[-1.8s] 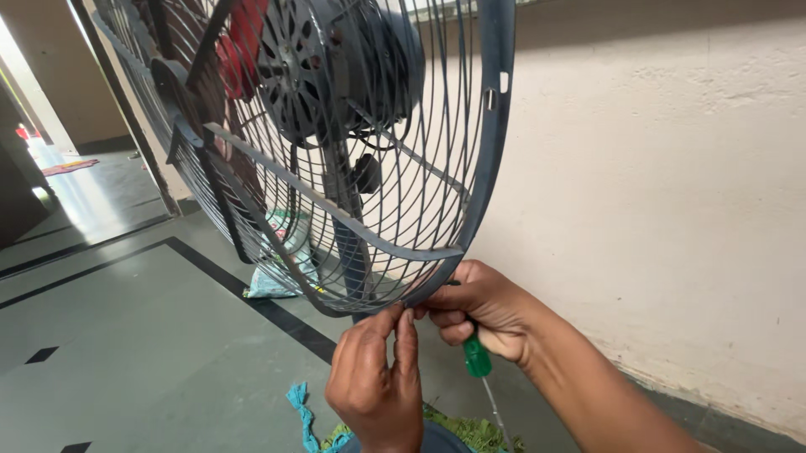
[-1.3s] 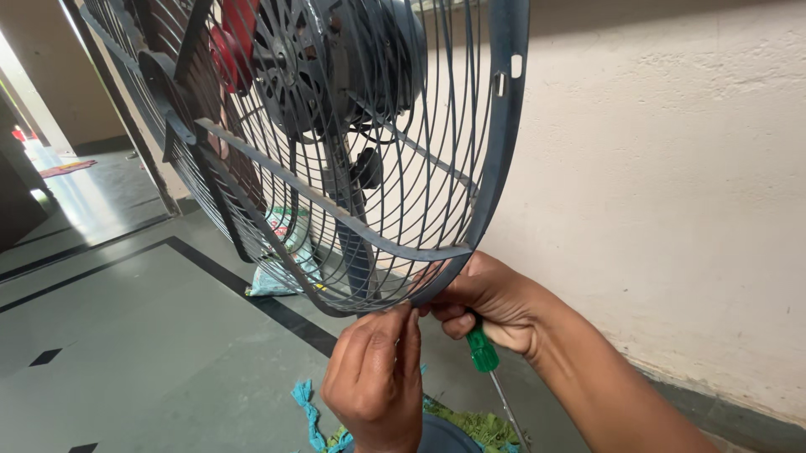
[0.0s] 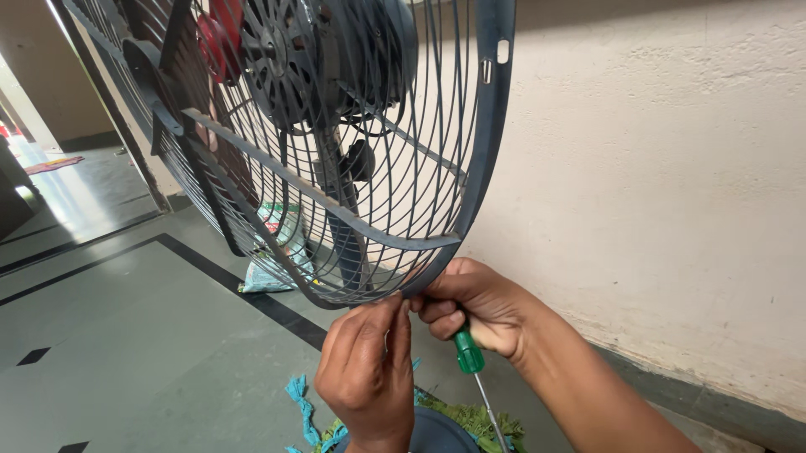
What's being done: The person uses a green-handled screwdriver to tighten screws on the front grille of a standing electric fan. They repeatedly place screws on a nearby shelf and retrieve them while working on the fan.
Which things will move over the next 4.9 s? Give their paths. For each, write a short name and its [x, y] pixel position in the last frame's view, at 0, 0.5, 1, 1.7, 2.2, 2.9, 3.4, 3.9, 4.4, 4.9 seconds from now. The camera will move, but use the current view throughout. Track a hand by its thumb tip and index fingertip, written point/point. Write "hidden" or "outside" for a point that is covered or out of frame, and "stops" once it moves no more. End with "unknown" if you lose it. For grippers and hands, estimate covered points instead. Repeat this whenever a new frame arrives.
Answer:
green-handled screwdriver: [471, 361] [471, 359] [473, 361] [466, 369] [457, 369] [455, 366] stops
standing fan with wire grille: [296, 98] [298, 100] [297, 98] [295, 96] [298, 98] [298, 96] [301, 101] [307, 105] [310, 107] [312, 110]

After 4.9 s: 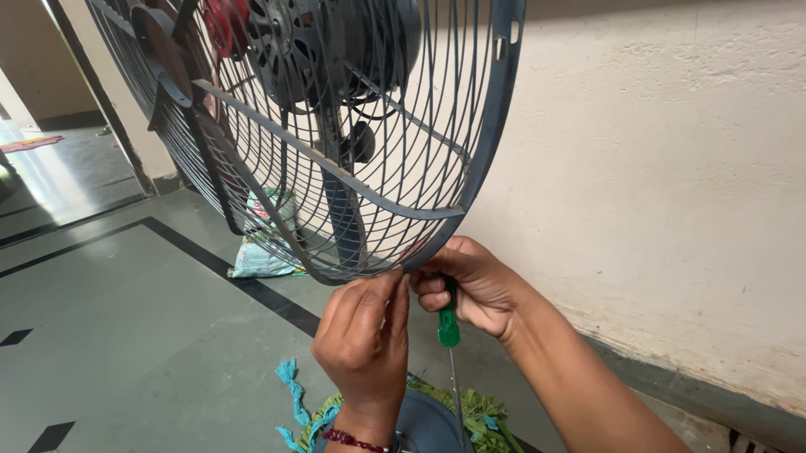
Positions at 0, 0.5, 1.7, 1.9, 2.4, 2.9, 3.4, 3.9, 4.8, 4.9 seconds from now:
green-handled screwdriver: [450, 337] [445, 338] [446, 356] [447, 364] [447, 357] [461, 321] [463, 315] [464, 318] [470, 317] [472, 317]
standing fan with wire grille: [305, 78] [305, 74] [306, 71] [308, 72] [312, 64] [309, 70] [318, 70] [326, 69] [332, 63] [331, 60]
left hand: [402, 281]/[393, 273] [403, 279]/[394, 271] [405, 275]/[387, 276] [411, 274]/[389, 276] [409, 276]/[388, 278] [412, 279]/[392, 282] [397, 282]/[382, 285] [306, 290]/[328, 304] [317, 281]/[334, 285] [320, 281]/[331, 288]
right hand: [422, 249]/[417, 259] [420, 251]/[416, 260] [436, 263]/[430, 267] [437, 260]/[431, 272] [428, 278]/[431, 280] [426, 279]/[433, 281] [427, 275]/[434, 282] [432, 278]/[438, 283] [438, 279]/[446, 282] [439, 279]/[447, 282]

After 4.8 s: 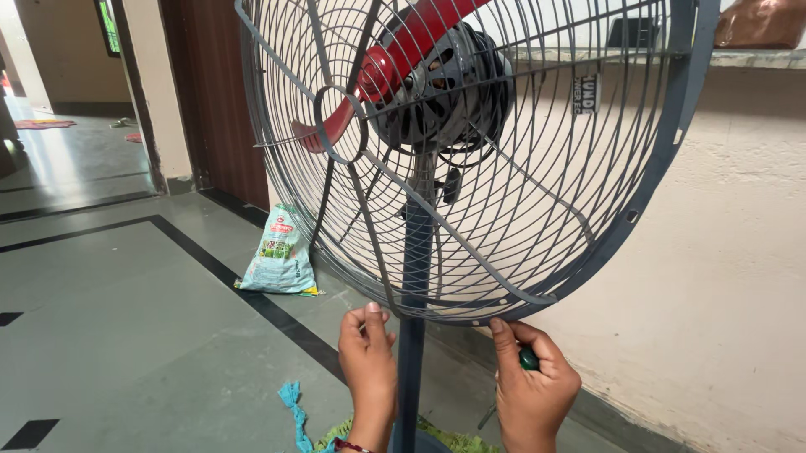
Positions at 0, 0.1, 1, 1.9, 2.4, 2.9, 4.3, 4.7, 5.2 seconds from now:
green-handled screwdriver: [525, 365] [528, 365] [560, 348] [558, 345] [563, 344] [563, 350] [374, 172] outside outside
standing fan with wire grille: [428, 116] [430, 114] [431, 101] [428, 99] [429, 96] [422, 97] [454, 117] stops
small metal screw and nut: [363, 330] [363, 331] hidden hidden hidden hidden [285, 170] outside hidden
left hand: [370, 307]/[382, 313] [375, 308]/[381, 317] [488, 324]/[475, 318] [495, 317]/[502, 304] [495, 324]/[506, 297] [486, 343]/[500, 301] [262, 121]/[317, 95] outside outside
right hand: [497, 323]/[501, 327] [499, 323]/[504, 327] [530, 298]/[535, 306] [528, 291]/[537, 293] [533, 290]/[540, 293] [531, 297]/[539, 294] [318, 176]/[327, 167] outside outside

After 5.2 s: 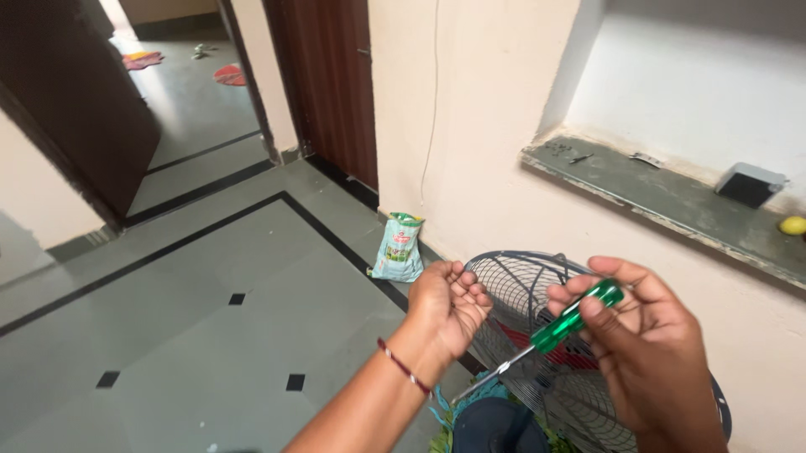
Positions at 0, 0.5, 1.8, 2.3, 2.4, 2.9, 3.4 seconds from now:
green-handled screwdriver: [542, 342] [637, 200] [591, 169] [587, 135] [590, 126] [543, 140] [483, 347]
left hand: [456, 269]/[459, 274] [536, 157]/[539, 158] [556, 169]/[562, 170] [560, 144]/[576, 139] [561, 134]/[575, 129] [532, 144]/[551, 139] [493, 252]/[504, 255]
right hand: [592, 299]/[592, 268] [686, 139]/[693, 126] [620, 144]/[625, 144] [599, 112]/[612, 113] [588, 113]/[599, 113] [552, 125]/[568, 129] [496, 372]/[505, 389]

